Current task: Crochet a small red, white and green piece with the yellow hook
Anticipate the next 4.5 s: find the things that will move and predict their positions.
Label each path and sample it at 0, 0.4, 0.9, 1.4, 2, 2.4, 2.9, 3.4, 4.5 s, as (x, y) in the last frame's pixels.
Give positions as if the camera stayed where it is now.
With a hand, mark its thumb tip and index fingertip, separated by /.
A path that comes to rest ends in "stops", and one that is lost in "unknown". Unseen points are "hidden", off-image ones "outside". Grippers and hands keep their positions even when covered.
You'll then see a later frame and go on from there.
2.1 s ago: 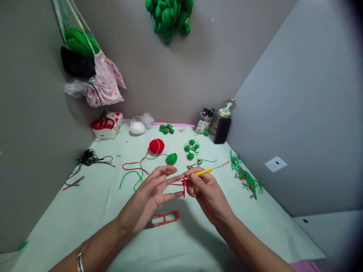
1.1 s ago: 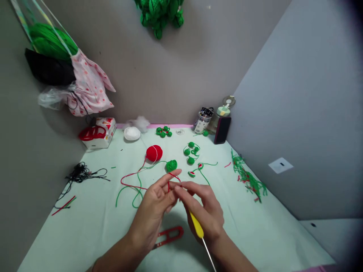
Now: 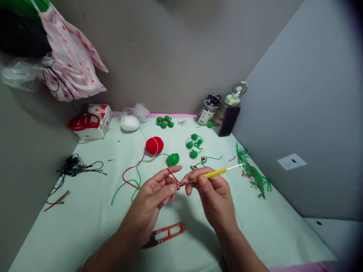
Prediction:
yellow crochet hook: (213, 174) (209, 214) (219, 177) (214, 206) (213, 207) (212, 185) (217, 180) (207, 207) (208, 186)
right hand: (200, 175)/(189, 179) (188, 192)/(179, 186) (201, 176)/(191, 178) (189, 187)/(181, 181) (191, 192)/(180, 186) (189, 181)/(182, 181) (200, 177)/(193, 178) (189, 189)/(181, 182) (189, 179)/(182, 178)

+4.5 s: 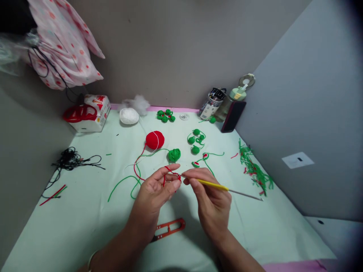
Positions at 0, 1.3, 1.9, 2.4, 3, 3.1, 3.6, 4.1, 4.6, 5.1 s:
yellow crochet hook: (213, 185) (222, 188) (222, 183) (224, 184) (223, 184) (222, 184) (191, 219) (205, 213) (199, 209) (216, 195)
left hand: (182, 177)/(179, 166) (178, 176)/(176, 164) (179, 180)/(175, 162) (179, 181)/(173, 161) (181, 181)/(175, 162) stops
right hand: (192, 177)/(185, 176) (199, 182)/(191, 180) (202, 181)/(193, 182) (205, 181)/(196, 182) (202, 181)/(193, 182) (202, 181)/(193, 182) (182, 193)/(171, 186) (185, 188)/(177, 184) (186, 186)/(178, 181) (192, 188)/(181, 185)

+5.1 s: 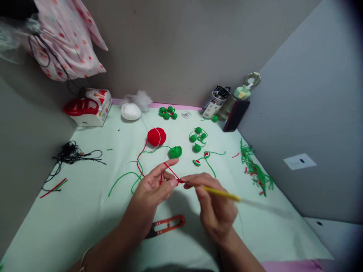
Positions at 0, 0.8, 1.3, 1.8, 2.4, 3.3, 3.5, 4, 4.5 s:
yellow crochet hook: (220, 193) (198, 208) (214, 172) (214, 179) (213, 184) (212, 172) (214, 172) stops
right hand: (195, 185)/(184, 181) (184, 187)/(175, 179) (204, 169)/(197, 171) (194, 177)/(187, 176) (194, 177)/(186, 178) (199, 170)/(192, 173) (201, 171)/(193, 174) (195, 174)/(188, 174) (195, 175)/(186, 175)

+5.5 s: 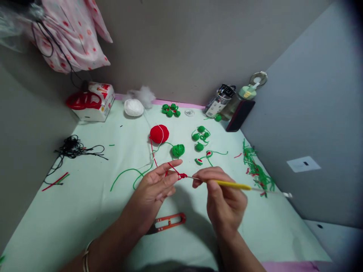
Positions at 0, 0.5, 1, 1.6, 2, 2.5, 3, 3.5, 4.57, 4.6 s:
yellow crochet hook: (231, 185) (201, 210) (226, 175) (211, 201) (229, 178) (229, 177) (228, 178) (227, 179) (226, 175) (225, 175)
left hand: (184, 173)/(184, 162) (185, 173)/(184, 161) (181, 171)/(183, 165) (184, 173)/(185, 164) (181, 171)/(181, 165) (182, 173)/(181, 173) (182, 173)/(181, 173) (183, 173)/(182, 174) stops
right hand: (202, 180)/(194, 177) (187, 185)/(179, 177) (209, 172)/(202, 172) (193, 183)/(185, 176) (210, 173)/(203, 173) (208, 173)/(202, 173) (207, 174)/(202, 174) (206, 175)/(201, 176) (208, 173)/(201, 173) (208, 172)/(201, 173)

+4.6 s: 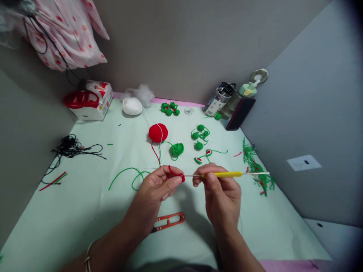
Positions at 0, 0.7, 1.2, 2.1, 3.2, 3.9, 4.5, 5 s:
yellow crochet hook: (225, 175) (227, 174) (216, 177) (219, 181) (222, 189) (225, 168) (241, 177) (251, 180)
small red crochet piece: (182, 178) (181, 177) (186, 183) (183, 179) (180, 177) (195, 179) (211, 199) (210, 197)
left hand: (183, 175)/(182, 175) (183, 174)/(183, 174) (188, 180)/(183, 161) (185, 175)/(178, 156) (182, 173)/(172, 153) (176, 168)/(174, 153) (193, 157)/(179, 192) (191, 185)/(192, 192)
right hand: (207, 172)/(200, 172) (210, 169)/(203, 171) (198, 175)/(190, 176) (199, 176)/(192, 174) (199, 181)/(191, 178) (219, 165)/(208, 172) (233, 176)/(219, 184) (241, 177)/(227, 185)

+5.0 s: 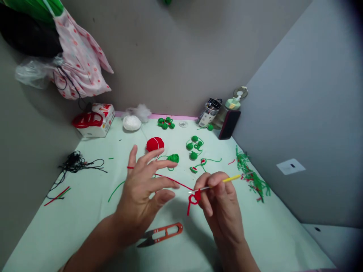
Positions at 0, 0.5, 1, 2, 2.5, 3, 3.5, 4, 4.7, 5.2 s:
yellow crochet hook: (226, 181) (200, 222) (221, 188) (201, 213) (219, 187) (214, 197) (212, 205) (189, 224) (207, 191) (215, 191)
small red crochet piece: (195, 197) (181, 188) (179, 187) (177, 185) (174, 185) (178, 185) (180, 186) (174, 185) (179, 188) (174, 185)
left hand: (177, 186)/(180, 194) (183, 184)/(176, 163) (176, 179)/(176, 169) (179, 182)/(179, 168) (175, 177)/(176, 170) (177, 181)/(179, 171) (180, 183)/(181, 171) (175, 181)/(171, 165) (180, 185)/(180, 172) (175, 179)/(176, 171)
right hand: (218, 179)/(209, 186) (183, 195)/(177, 185) (201, 185)/(190, 184) (183, 193)/(173, 185) (202, 182)/(195, 180) (195, 187)/(188, 181) (189, 188)/(181, 183) (179, 197)/(165, 191) (186, 187)/(178, 186) (196, 186)/(189, 182)

